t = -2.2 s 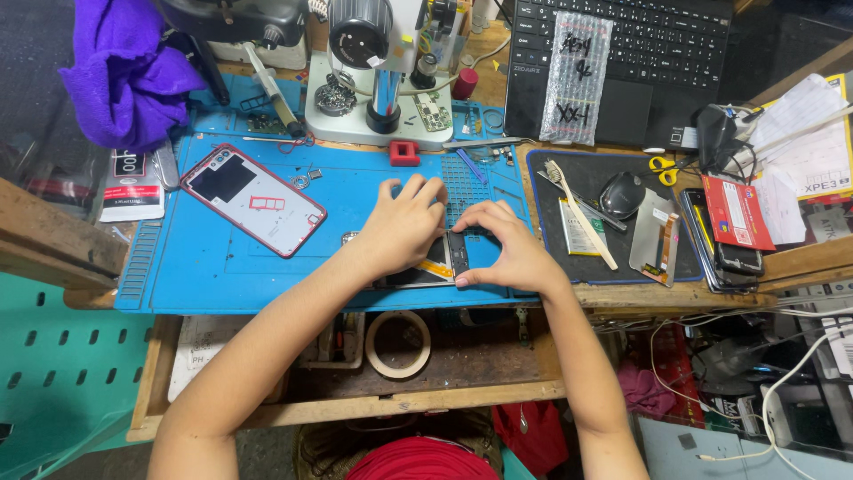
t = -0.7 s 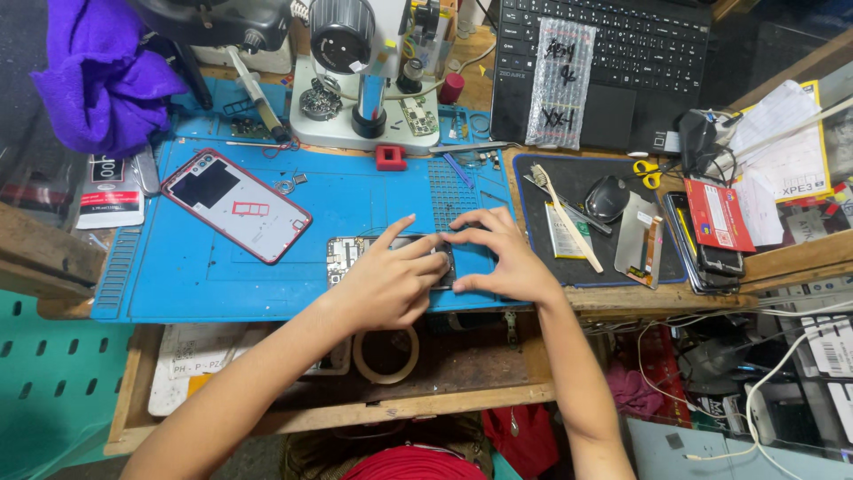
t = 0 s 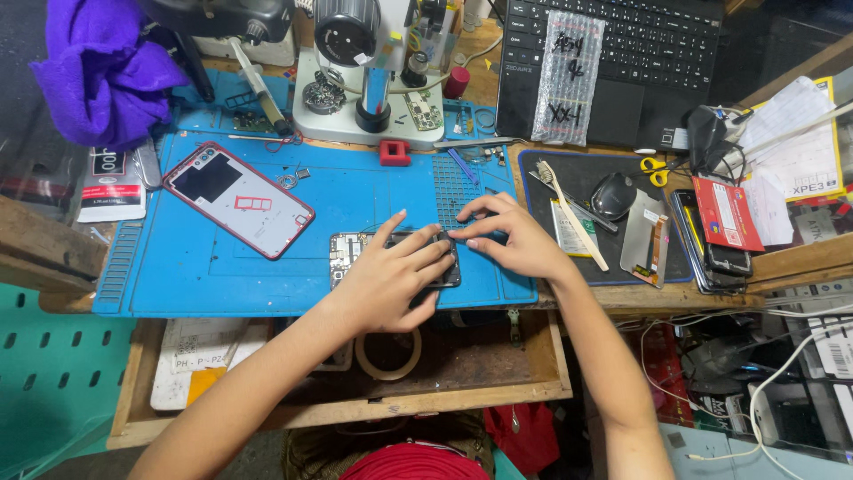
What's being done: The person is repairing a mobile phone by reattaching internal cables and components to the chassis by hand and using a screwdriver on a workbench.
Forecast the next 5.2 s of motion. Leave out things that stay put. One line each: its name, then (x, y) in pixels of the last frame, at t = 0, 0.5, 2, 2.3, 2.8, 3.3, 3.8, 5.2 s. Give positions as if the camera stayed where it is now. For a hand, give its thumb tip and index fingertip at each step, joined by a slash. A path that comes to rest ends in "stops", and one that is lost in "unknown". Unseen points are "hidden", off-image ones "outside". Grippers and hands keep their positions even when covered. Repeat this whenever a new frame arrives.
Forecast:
left hand: (432, 297)/(446, 254) (432, 298)/(447, 256) (428, 284)/(426, 265) (429, 288)/(423, 271) stops
right hand: (469, 249)/(453, 234) (475, 247)/(455, 240) (447, 285)/(437, 225) (446, 286)/(434, 223) (449, 284)/(440, 224) (449, 281)/(441, 225) (450, 279)/(441, 226) (453, 280)/(434, 227)

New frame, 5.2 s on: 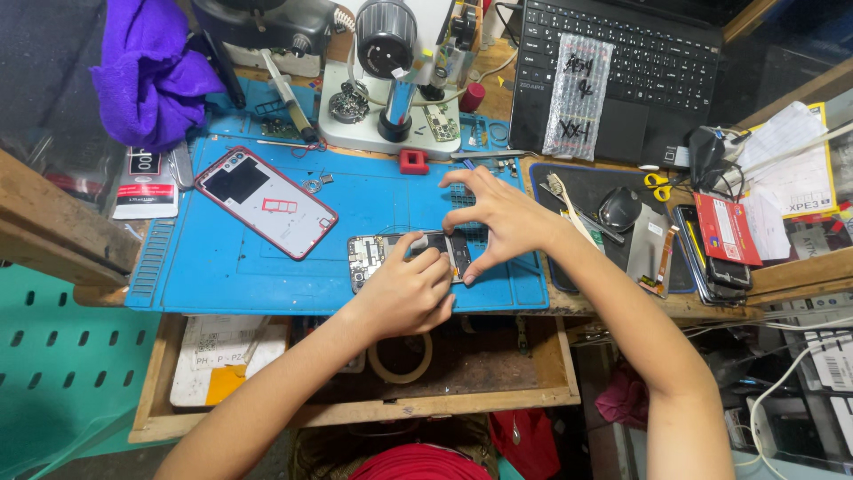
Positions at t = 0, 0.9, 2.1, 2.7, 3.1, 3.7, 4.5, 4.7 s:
right hand: (469, 284)/(452, 232) (468, 285)/(454, 233) (472, 285)/(463, 231) (469, 284)/(467, 233) (470, 288)/(462, 238) (471, 289)/(469, 252) stops

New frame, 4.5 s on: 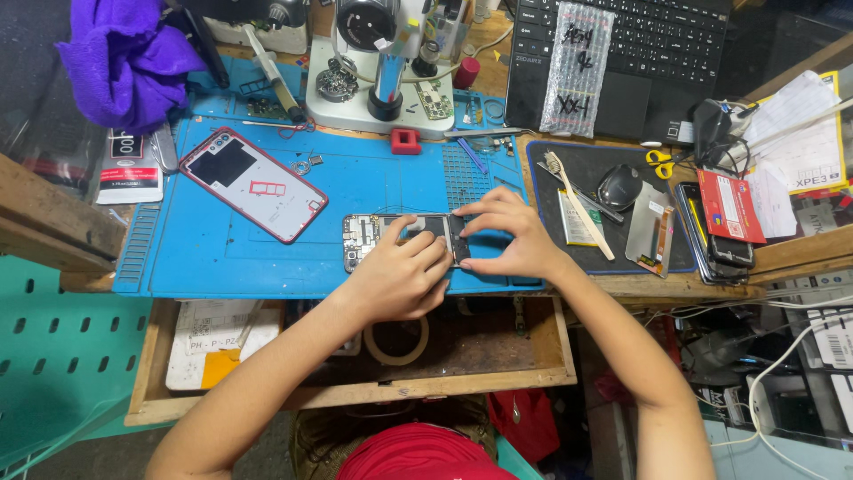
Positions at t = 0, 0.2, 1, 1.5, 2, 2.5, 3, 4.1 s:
left hand: (443, 283)/(445, 254) (443, 283)/(445, 254) (442, 283)/(445, 254) (438, 284)/(450, 249) (441, 281)/(453, 255) (441, 282)/(453, 254) (438, 281)/(451, 252) (406, 280)/(439, 201)
right hand: (467, 265)/(468, 236) (466, 266)/(465, 231) (469, 267)/(465, 240) (465, 257)/(467, 237) (474, 234)/(457, 215) (452, 227)/(439, 211) (463, 232)/(449, 212) (466, 242)/(466, 225)

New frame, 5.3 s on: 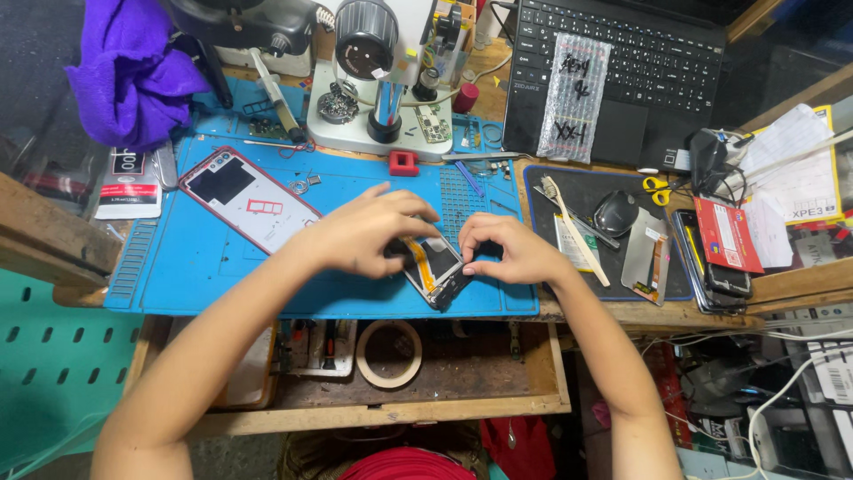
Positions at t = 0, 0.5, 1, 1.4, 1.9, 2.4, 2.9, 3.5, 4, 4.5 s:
left hand: (399, 267)/(435, 240) (441, 303)/(437, 290) (440, 303)/(437, 294) (441, 304)/(435, 291) (441, 305)/(436, 292) (440, 305)/(437, 292) (440, 306)/(438, 294) (442, 316)/(448, 298) stops
right hand: (466, 274)/(472, 262) (467, 274)/(475, 262) (469, 281)/(467, 271) (473, 286)/(467, 273) (479, 297)/(472, 276) (477, 290)/(467, 273) (475, 291)/(472, 277) stops

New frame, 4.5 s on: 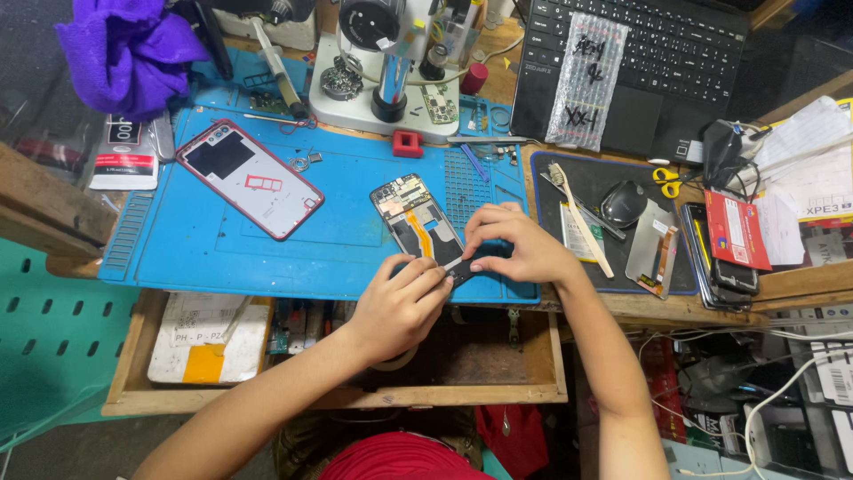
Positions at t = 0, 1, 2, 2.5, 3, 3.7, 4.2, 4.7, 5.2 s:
opened phone chassis with orange flex cable: (422, 233) (422, 228) (405, 229) stops
left hand: (442, 300)/(448, 282) (435, 303)/(444, 280) (376, 288)/(396, 268) (378, 290)/(394, 271) (376, 292)/(390, 280) (372, 295)/(391, 281) (381, 285)/(393, 269) stops
right hand: (473, 276)/(472, 263) (479, 277)/(472, 254) (439, 264)/(422, 256) (432, 279)/(430, 271) (434, 277)/(432, 271) (431, 268)/(428, 256) (440, 258)/(428, 261) (429, 285)/(430, 274) (428, 285)/(432, 275)

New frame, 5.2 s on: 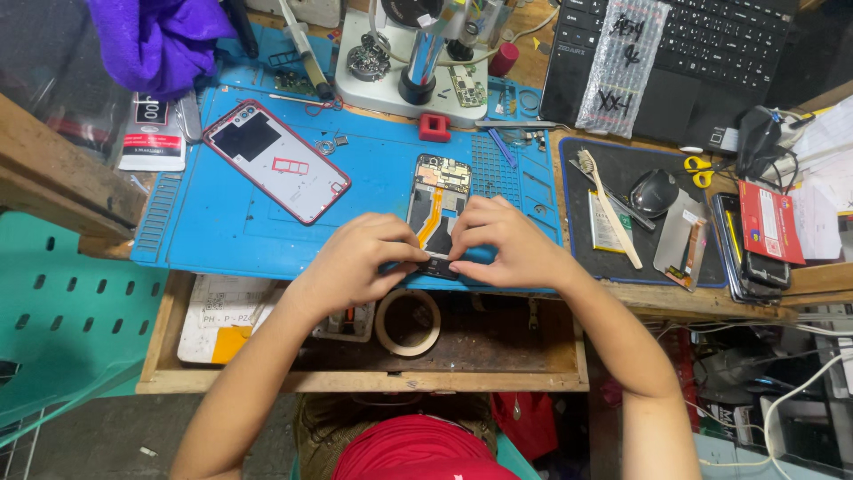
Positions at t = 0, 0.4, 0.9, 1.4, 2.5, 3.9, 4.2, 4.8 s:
left hand: (406, 275)/(420, 258) (406, 272)/(420, 259) (406, 275)/(420, 258) (408, 276)/(421, 260) (393, 292)/(414, 256) (417, 273)/(420, 256) stops

